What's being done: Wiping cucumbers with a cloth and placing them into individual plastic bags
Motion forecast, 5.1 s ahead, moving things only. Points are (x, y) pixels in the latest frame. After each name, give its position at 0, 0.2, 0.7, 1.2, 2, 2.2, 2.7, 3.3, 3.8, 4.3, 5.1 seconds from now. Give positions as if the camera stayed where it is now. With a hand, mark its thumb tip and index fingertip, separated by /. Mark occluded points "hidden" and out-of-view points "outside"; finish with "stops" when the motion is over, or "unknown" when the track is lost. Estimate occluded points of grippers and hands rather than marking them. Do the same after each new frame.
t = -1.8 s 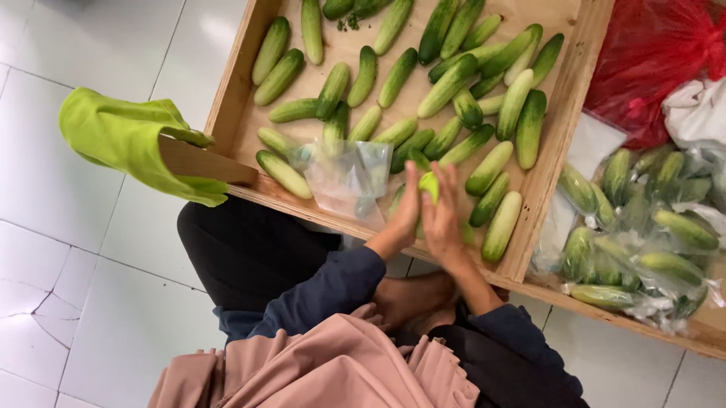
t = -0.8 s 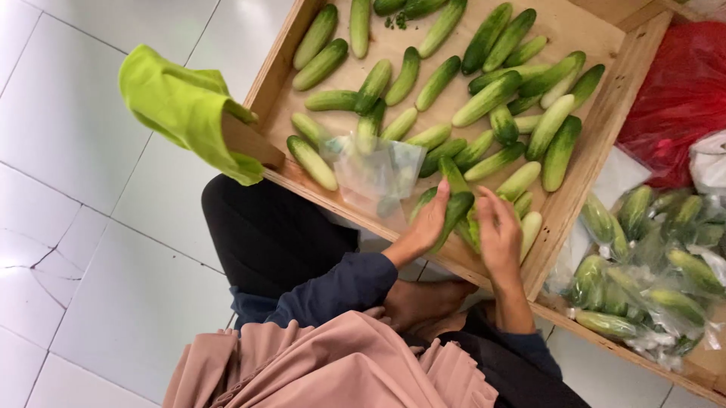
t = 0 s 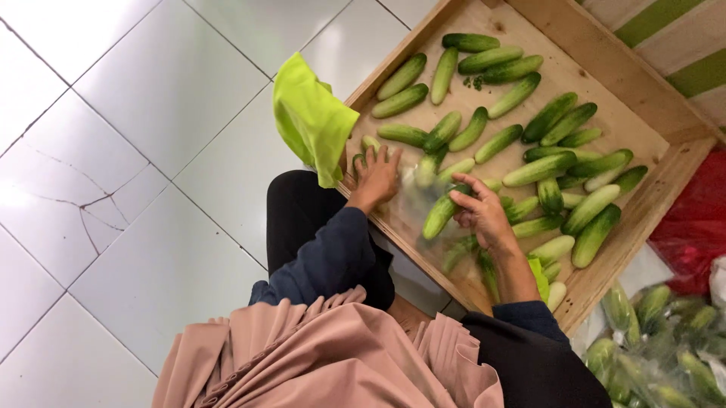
green cucumber: (444, 212) (445, 225) (466, 235) (486, 253) (662, 270) (715, 284) (580, 231) (544, 226) (529, 226) (502, 233) (486, 245)
clear plastic bag: (411, 198) (414, 196) (428, 209) (442, 210) (661, 191) (718, 173) (542, 137) (455, 178) (454, 182) (453, 186) (460, 193)
bunch of clear plastic bags: (403, 204) (405, 202) (417, 222) (429, 225) (414, 207) (396, 193) stops
left hand: (397, 174)/(401, 152) (402, 168)/(396, 165) (449, 167)/(449, 166) (475, 175)/(451, 170) (376, 162)/(372, 164) (426, 168)/(411, 134) (524, 211)/(526, 213) (477, 193)/(478, 205) (477, 199)/(478, 213) (476, 202)/(482, 216) (467, 198)/(461, 215)
right hand: (452, 194)/(455, 178) (445, 199)/(440, 176) (447, 200)/(447, 195) (480, 202)/(472, 205) (708, 218)/(683, 215) outside (602, 167)/(582, 144) (620, 221)/(613, 211) (544, 235)/(559, 224) (493, 240)/(518, 225) (482, 260)/(490, 224)

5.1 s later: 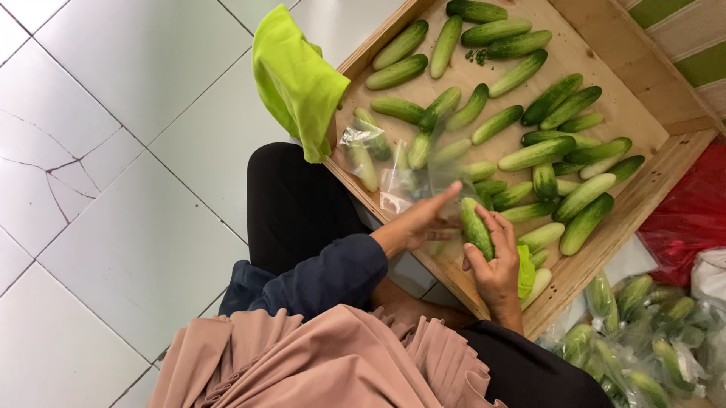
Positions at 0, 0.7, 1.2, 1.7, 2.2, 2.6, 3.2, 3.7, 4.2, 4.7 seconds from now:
green cucumber: (476, 229) (487, 227) (485, 230) (484, 227) (506, 216) (493, 221) (484, 227) (486, 241) (489, 237) (493, 231)
clear plastic bag: (454, 173) (470, 185) (462, 198) (450, 200) (487, 218) (485, 230) (472, 236) (488, 240) (537, 231) (585, 208)
left hand: (460, 179)/(453, 197) (485, 222)/(487, 227) (465, 208)/(471, 219) (481, 223)/(483, 242) (499, 236)/(506, 206) (499, 225)/(512, 216) (487, 194)/(514, 194) (496, 234)/(525, 218) (533, 254)/(567, 222) (517, 215)/(546, 194)
right hand: (471, 244)/(482, 207) (478, 233)/(490, 220) (475, 231)/(489, 220) (467, 239)/(479, 216) (506, 198)/(510, 190) (527, 171)/(504, 162) (498, 211)/(504, 204) (549, 196)/(555, 192) (594, 191)/(596, 190) outside

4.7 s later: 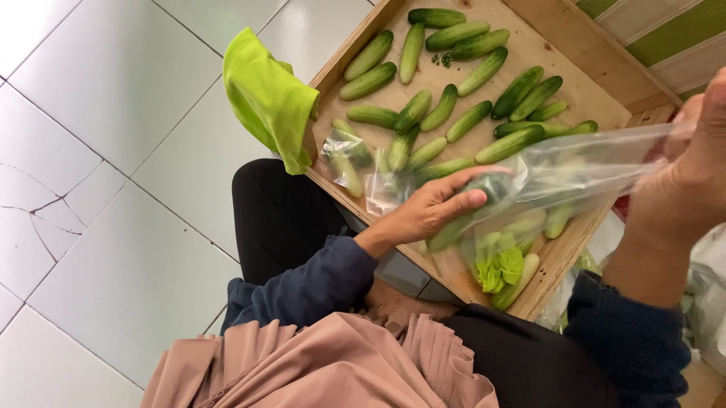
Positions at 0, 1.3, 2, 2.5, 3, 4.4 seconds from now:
green cucumber: (465, 213) (459, 197) (455, 206) (436, 240) (434, 249) (429, 238)
clear plastic bag: (544, 181) (526, 182) (507, 184) (481, 209) (470, 215) (475, 205)
left hand: (483, 195)/(509, 173) (447, 188)/(456, 178) (452, 236)/(462, 176) (470, 267)/(474, 231) (468, 256)/(481, 248) (457, 225)/(450, 242)
right hand: (718, 85)/(701, 90) (530, 175)/(514, 167) (481, 179)/(478, 182) (499, 171)/(502, 174) (501, 168)/(503, 173) (489, 199)/(500, 164)

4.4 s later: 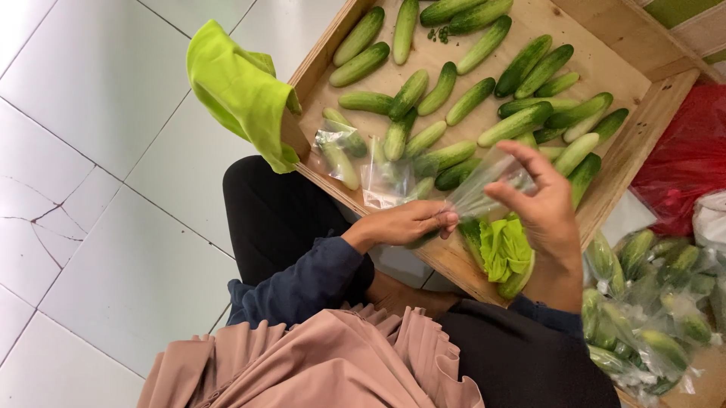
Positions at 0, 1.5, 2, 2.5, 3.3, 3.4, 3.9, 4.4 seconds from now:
green cucumber: (427, 231) (438, 230) (437, 230) (435, 228) (436, 232) (430, 230) (441, 235) (439, 237)
clear plastic bag: (474, 195) (479, 181) (482, 198) (474, 203) (487, 200) (469, 186) (492, 200) (486, 200)
left hand: (455, 217)/(449, 234) (467, 199)/(464, 225) (465, 217)/(463, 236) (466, 216)/(451, 234) (465, 223)/(448, 241) (452, 207)/(446, 226) (471, 214)/(479, 231) (474, 231)/(468, 240)
right hand: (488, 189)/(500, 148) (569, 153)/(554, 132) (551, 154)/(544, 156) (487, 170)/(480, 176) (578, 149)/(586, 149) (585, 156)/(598, 139) (501, 165)/(494, 167) (519, 156)/(510, 144)

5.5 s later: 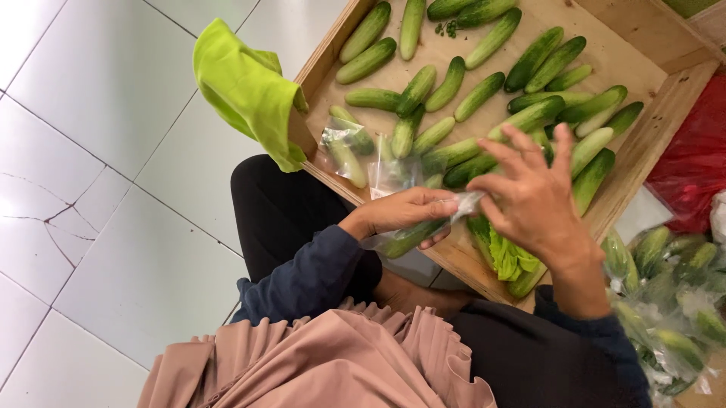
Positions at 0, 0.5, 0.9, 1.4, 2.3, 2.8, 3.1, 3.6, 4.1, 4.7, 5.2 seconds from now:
green cucumber: (412, 235) (423, 229) (436, 237) (439, 231) (418, 219) hidden hidden hidden hidden hidden hidden
clear plastic bag: (451, 212) (468, 178) (477, 202) (483, 194) (441, 215) (465, 212) (473, 197) (462, 180) (461, 182) (459, 185) (454, 192)
left hand: (456, 210)/(472, 221) (454, 196)/(466, 214) (471, 225)/(471, 238) (477, 210)/(476, 227) (464, 207)/(447, 222) (478, 203)/(464, 224) (469, 196)/(482, 176) (468, 173)/(474, 165) (469, 182)/(460, 178) (463, 182)/(456, 178) (454, 180)/(451, 180)
right hand: (474, 199)/(475, 187) (561, 146)/(569, 127) (519, 157)/(512, 157) (466, 191)/(468, 183) (486, 200)/(462, 187) (494, 201)/(486, 216) (485, 174)/(480, 182) (474, 175)/(469, 174) (469, 186)/(467, 179) (466, 186)/(468, 179) (460, 195)/(489, 157)

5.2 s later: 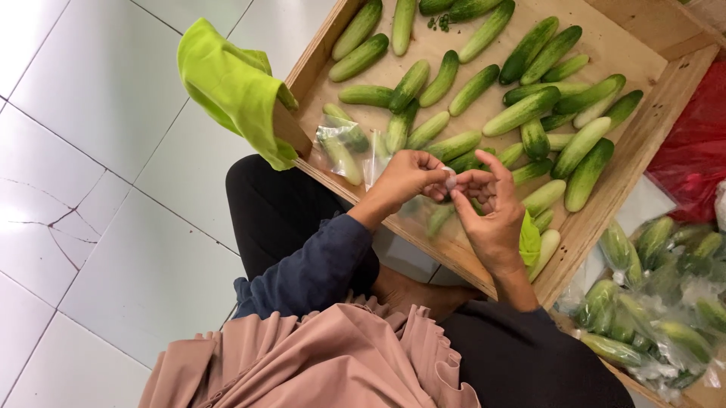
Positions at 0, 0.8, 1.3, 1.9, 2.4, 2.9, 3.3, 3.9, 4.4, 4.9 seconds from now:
green cucumber: hidden (456, 198) (457, 201) (459, 202) (473, 213) (509, 222) (563, 297) outside (696, 285) (698, 281)
clear plastic bag: (449, 187) (457, 193) (458, 195) (460, 199) (475, 207) (515, 223) (565, 300) (717, 306) (692, 290) (695, 286)
left hand: (450, 175)/(447, 176) (454, 185)/(462, 179) (460, 189)/(460, 177) (465, 177)/(472, 168) (480, 190)/(485, 175) (507, 245)/(522, 214) (580, 304)/(592, 285) (711, 282)/(715, 261) (665, 280)/(682, 272) (648, 267)/(668, 260)
right hand: (455, 190)/(482, 150) (459, 185)/(465, 176) (466, 185)/(465, 173) (466, 187)/(476, 162) (491, 186)/(494, 180) (566, 223)/(566, 221) (620, 297)/(652, 291) outside (724, 311)/outside outside

